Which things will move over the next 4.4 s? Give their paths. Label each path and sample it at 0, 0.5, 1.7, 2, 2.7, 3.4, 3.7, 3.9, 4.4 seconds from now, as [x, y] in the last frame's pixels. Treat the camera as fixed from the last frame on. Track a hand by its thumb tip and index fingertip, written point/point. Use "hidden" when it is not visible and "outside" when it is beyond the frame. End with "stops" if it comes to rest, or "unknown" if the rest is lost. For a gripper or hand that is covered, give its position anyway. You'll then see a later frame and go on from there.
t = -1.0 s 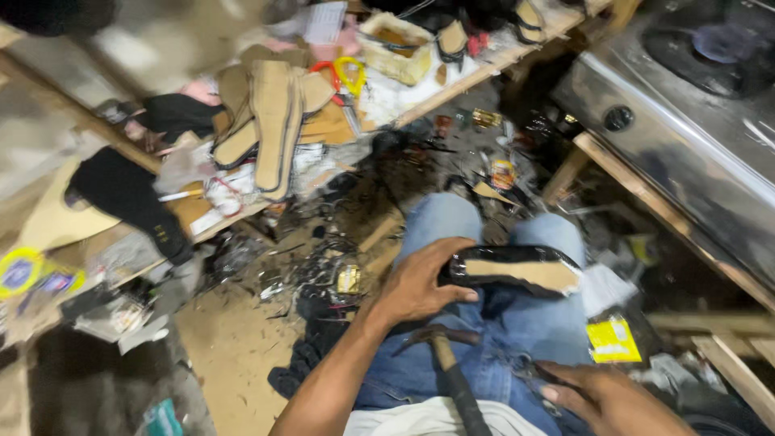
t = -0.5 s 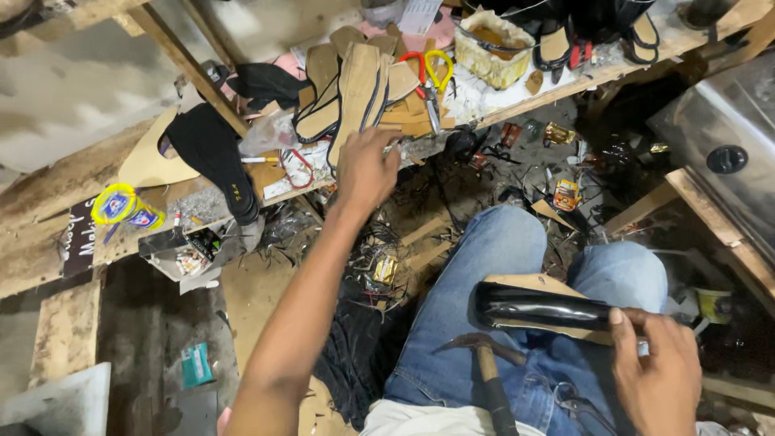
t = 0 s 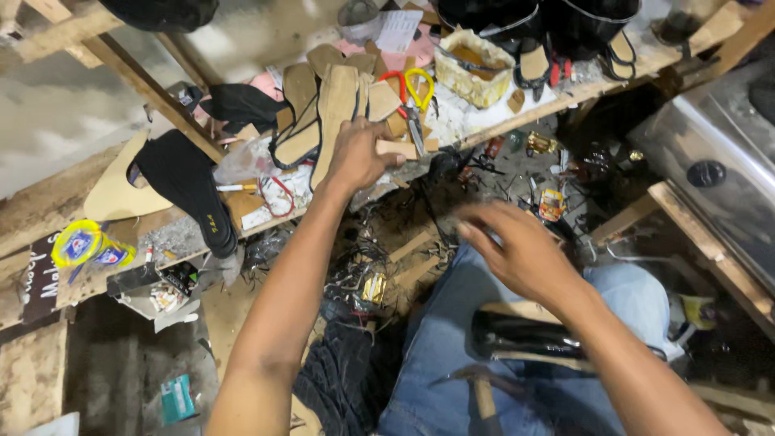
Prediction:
glossy black shoe on a wooden last: [545, 335] [545, 335] [575, 298] [571, 290] [585, 297] [604, 250] [559, 269] [551, 310] [500, 240]
tan cardboard strip: [397, 149] [384, 129] [560, 280] [563, 275] [573, 288] hidden hidden hidden hidden
left hand: [408, 154]/[395, 133] [380, 138]/[376, 116] [529, 299]/[527, 245] [539, 279]/[528, 241] [530, 269]/[528, 251] [616, 275]/[600, 219] [506, 218]/[580, 258] [517, 245]/[580, 311] [428, 234]/[446, 224]
right hand: [460, 232]/[459, 210] [375, 126]/[385, 104] [628, 299]/[621, 291] [618, 294]/[611, 287] [581, 224]/[596, 203] [646, 352]/[640, 326] [619, 282]/[610, 255] [618, 233]/[565, 222] [617, 263]/[582, 258]

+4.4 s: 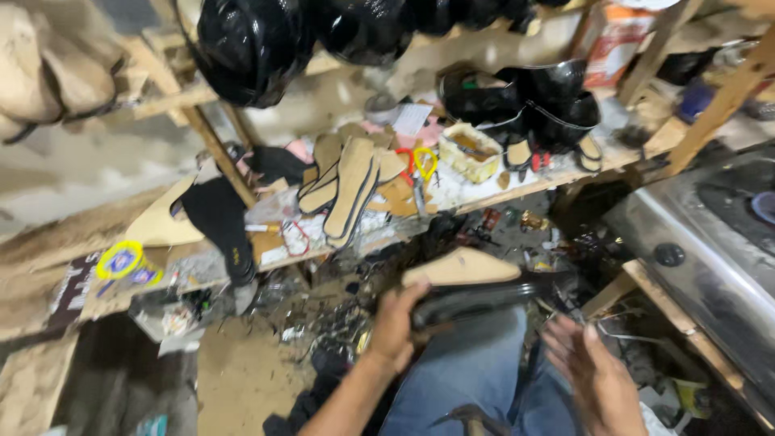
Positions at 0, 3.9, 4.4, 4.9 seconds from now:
beige wooden shoe last: hidden [22, 93] [18, 114] [24, 51]

